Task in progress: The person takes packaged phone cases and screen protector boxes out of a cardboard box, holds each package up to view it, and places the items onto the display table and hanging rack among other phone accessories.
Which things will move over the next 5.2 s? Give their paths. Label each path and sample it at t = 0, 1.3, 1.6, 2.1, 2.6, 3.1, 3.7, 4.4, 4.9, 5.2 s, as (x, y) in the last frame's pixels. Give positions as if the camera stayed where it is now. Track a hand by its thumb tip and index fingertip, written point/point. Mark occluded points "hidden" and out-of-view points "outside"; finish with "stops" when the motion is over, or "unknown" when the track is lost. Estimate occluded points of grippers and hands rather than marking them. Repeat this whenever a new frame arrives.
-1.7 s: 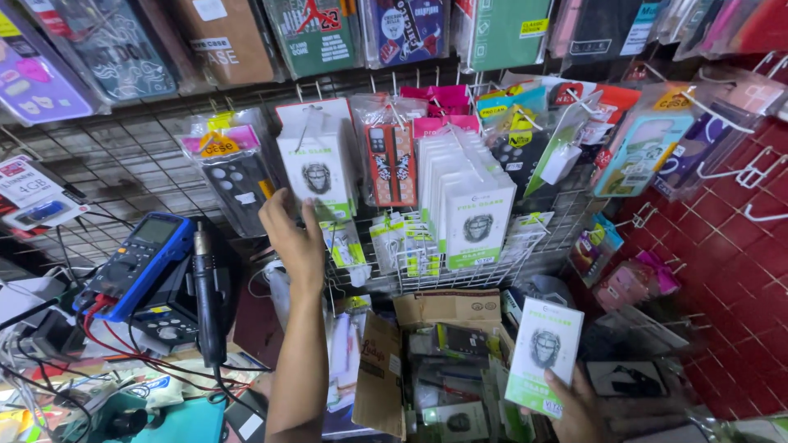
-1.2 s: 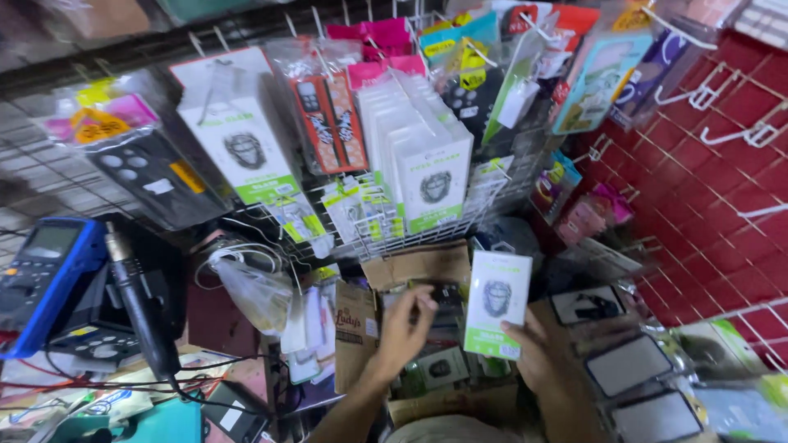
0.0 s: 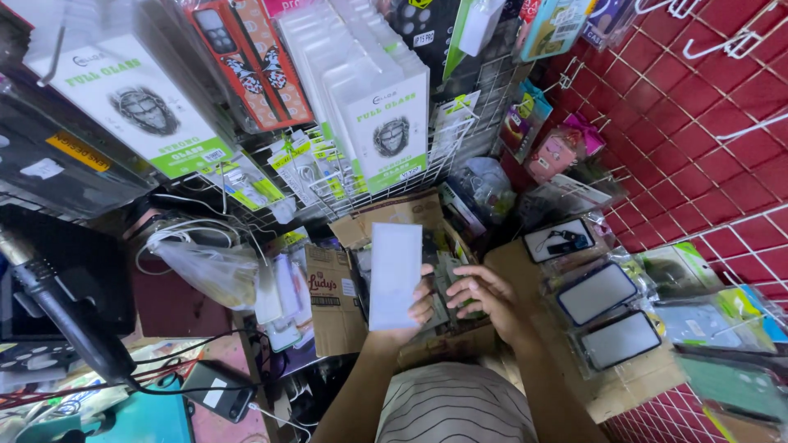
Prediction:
white and green screen protector box: (395, 277) (153, 180) (116, 147) (117, 117) (102, 132) stops
white and green screen protector box: (410, 320) (410, 320) (410, 320) (410, 320) (410, 320) (410, 320) (422, 315) (422, 329) (399, 296) (420, 275)
left hand: (397, 271)/(428, 268) (154, 201)/(135, 189) (114, 169)/(95, 156) (117, 145)/(86, 140) (250, 210)/(230, 195) (403, 280)/(405, 273) (414, 325)/(406, 303) (410, 332)/(412, 325) (388, 302)/(388, 292) (406, 286)/(406, 279)
right hand: (473, 281)/(455, 273) (456, 265)/(444, 252) (464, 254)/(450, 240) (467, 258)/(455, 241) (469, 257)/(459, 244) (450, 283)/(447, 268) (436, 309)/(428, 290) (435, 312)/(430, 295) (438, 303)/(441, 290) (442, 286)/(438, 274)

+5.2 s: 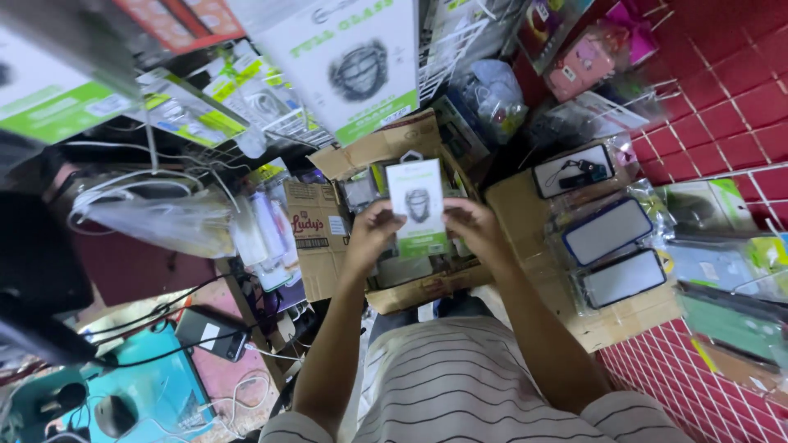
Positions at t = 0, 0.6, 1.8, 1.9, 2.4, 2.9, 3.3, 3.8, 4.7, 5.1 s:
white and green screen protector box: (417, 207) (429, 210) (354, 211) (322, 211) (15, 106) outside (11, 51) stops
left hand: (401, 219)/(402, 211) (424, 215)/(430, 198) (332, 232)/(317, 210) (299, 233)/(280, 211) outside outside outside (298, 211)/(288, 193) (434, 244)/(435, 227) (430, 222)/(426, 218)
right hand: (443, 220)/(438, 205) (446, 239)/(443, 215) (390, 221)/(388, 206) (362, 220)/(356, 204) (98, 115)/(87, 92) (35, 44)/(30, 21) (92, 67)/(64, 0) (368, 211)/(363, 180) (457, 249)/(457, 237) (459, 254)/(463, 238)

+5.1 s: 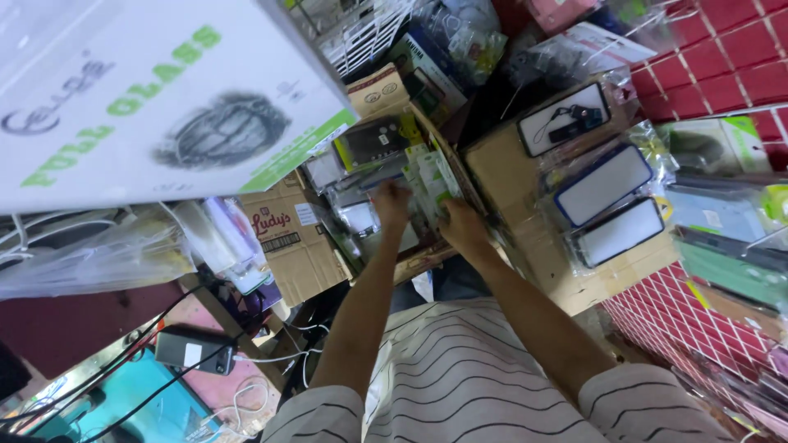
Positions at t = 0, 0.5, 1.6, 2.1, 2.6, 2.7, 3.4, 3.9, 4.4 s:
black phone case with white insert: hidden hidden (458, 170) (463, 152) (470, 151) (475, 156) (471, 163) (463, 182) (408, 246)
clear case bag with small yellow tab: hidden hidden (459, 150) (464, 129) (472, 131) (478, 139) (484, 139) (499, 136) (537, 126)
left hand: (406, 185)/(402, 182) (360, 160)/(366, 163) (397, 243)/(432, 205) (449, 255)/(442, 227) (441, 280)/(456, 270) (442, 283)/(453, 273) (426, 238)/(415, 225) (413, 233)/(414, 233) (358, 281)/(355, 261)
right hand: (440, 219)/(443, 202) (437, 218)/(441, 203) (495, 152)/(447, 147) (503, 142)/(453, 133) (506, 142)/(460, 129) (515, 142)/(463, 131) (514, 170)/(469, 142) (528, 173)/(484, 138) (533, 164)/(527, 115)

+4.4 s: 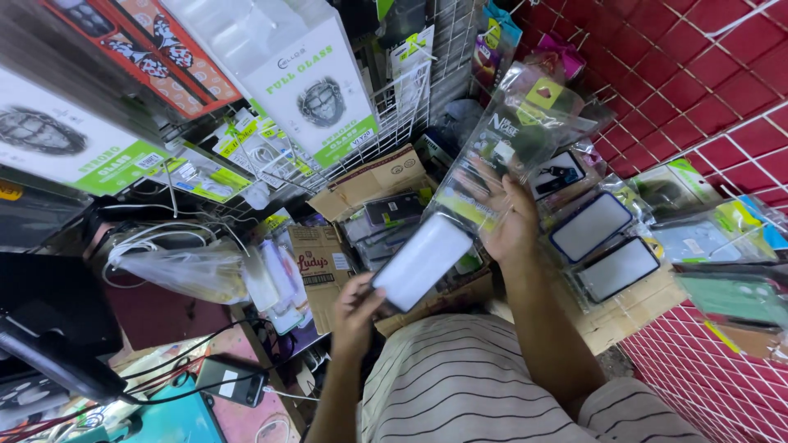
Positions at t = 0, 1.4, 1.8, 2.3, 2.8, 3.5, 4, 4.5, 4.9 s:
black phone case with white insert: (422, 262) (489, 192) (534, 195) (547, 170) (551, 171) (555, 179) stops
clear case bag with small yellow tab: (510, 154) (496, 182) (543, 189) (553, 166) (557, 168) (560, 176) (556, 181) stops
black phone case with white insert: (394, 209) (394, 209) (394, 209) (394, 209) (394, 209) (394, 209) (394, 209) (389, 222) (402, 225)
clear bag with yellow CASE header: (399, 208) (399, 208) (399, 208) (399, 208) (399, 208) (399, 208) (399, 208) (395, 219) (407, 222)
left hand: (379, 290)/(377, 276) (443, 223)/(440, 216) (490, 208)/(484, 202) (510, 179)/(497, 180) (515, 184)/(503, 171) (503, 193)/(493, 184) (401, 214)/(399, 204) (384, 236)/(383, 220) (389, 241)/(386, 232)
right hand: (510, 179)/(504, 149) (518, 199)/(497, 186) (572, 196)/(585, 196) (584, 167)/(591, 165) (588, 173)/(620, 147) (567, 183)/(581, 163) (486, 190)/(491, 174) (432, 239)/(434, 226) (427, 247)/(432, 233)

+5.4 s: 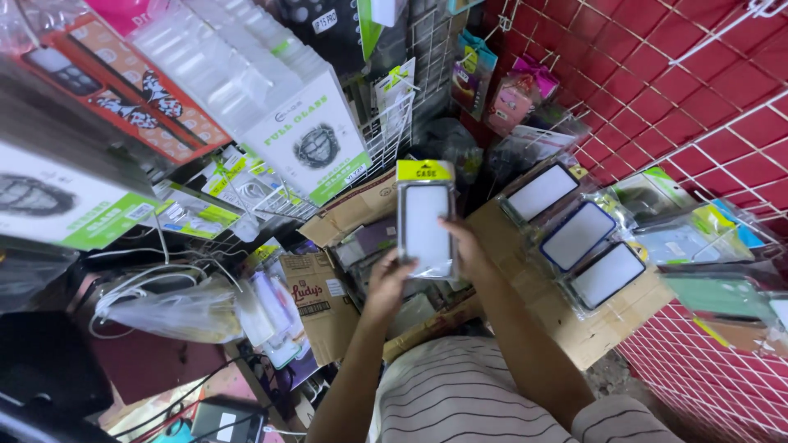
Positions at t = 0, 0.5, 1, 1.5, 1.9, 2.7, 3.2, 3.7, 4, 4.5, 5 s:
black phone case with white insert: (426, 228) (453, 217) (465, 208) (464, 207) (463, 210) (449, 254) (409, 286) (450, 231) (459, 215) (472, 208) (505, 220)
clear bag with yellow CASE header: (426, 219) (454, 203) (468, 196) (468, 193) (470, 196) (478, 198) (497, 184) (474, 192) (469, 197) (479, 195) (513, 213)
left hand: (415, 262)/(415, 251) (448, 273)/(444, 244) (440, 298)/(452, 282) (437, 268)/(429, 258) (430, 261)/(433, 261) (415, 289)/(415, 278) (374, 314)/(373, 300) (413, 268)/(410, 255) (423, 256)/(411, 249) (436, 252)/(417, 231) (467, 241)/(461, 229)
right hand: (436, 220)/(422, 218) (476, 202)/(442, 197) (489, 188)/(445, 186) (506, 190)/(450, 178) (506, 204)/(453, 187) (492, 207)/(480, 169) (515, 194)/(506, 159) (508, 207)/(480, 180) (505, 209)/(469, 196) (510, 206)/(472, 193) (549, 209)/(553, 191)

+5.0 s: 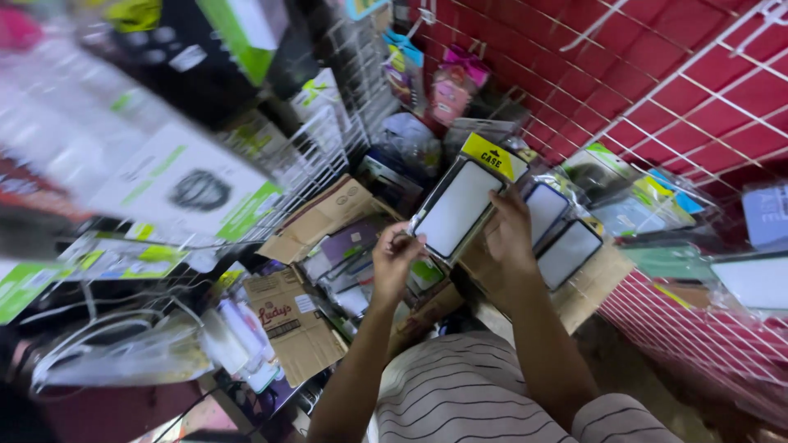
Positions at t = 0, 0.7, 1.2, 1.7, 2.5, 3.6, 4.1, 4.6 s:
black phone case with white insert: (458, 208) (485, 174) (491, 173) (482, 171) stops
clear bag with yellow CASE header: (464, 199) (490, 168) stops
packaged purple phone case: (352, 241) (352, 241) (352, 241) (352, 241) (345, 236) (384, 186) (393, 181) (399, 180)
left hand: (421, 238)/(414, 226) (459, 188)/(448, 179) (437, 192)/(425, 183) (349, 244)/(341, 238) (331, 261)/(330, 246) (358, 265)/(334, 235) (369, 258)/(360, 248) (365, 249)/(364, 239)
right hand: (495, 192)/(497, 172) (522, 155)/(532, 157) (515, 163)/(537, 130) (402, 207)/(403, 187) (366, 261)/(367, 239) (394, 188)/(380, 179) (408, 188)/(392, 174) (419, 192)/(409, 174)

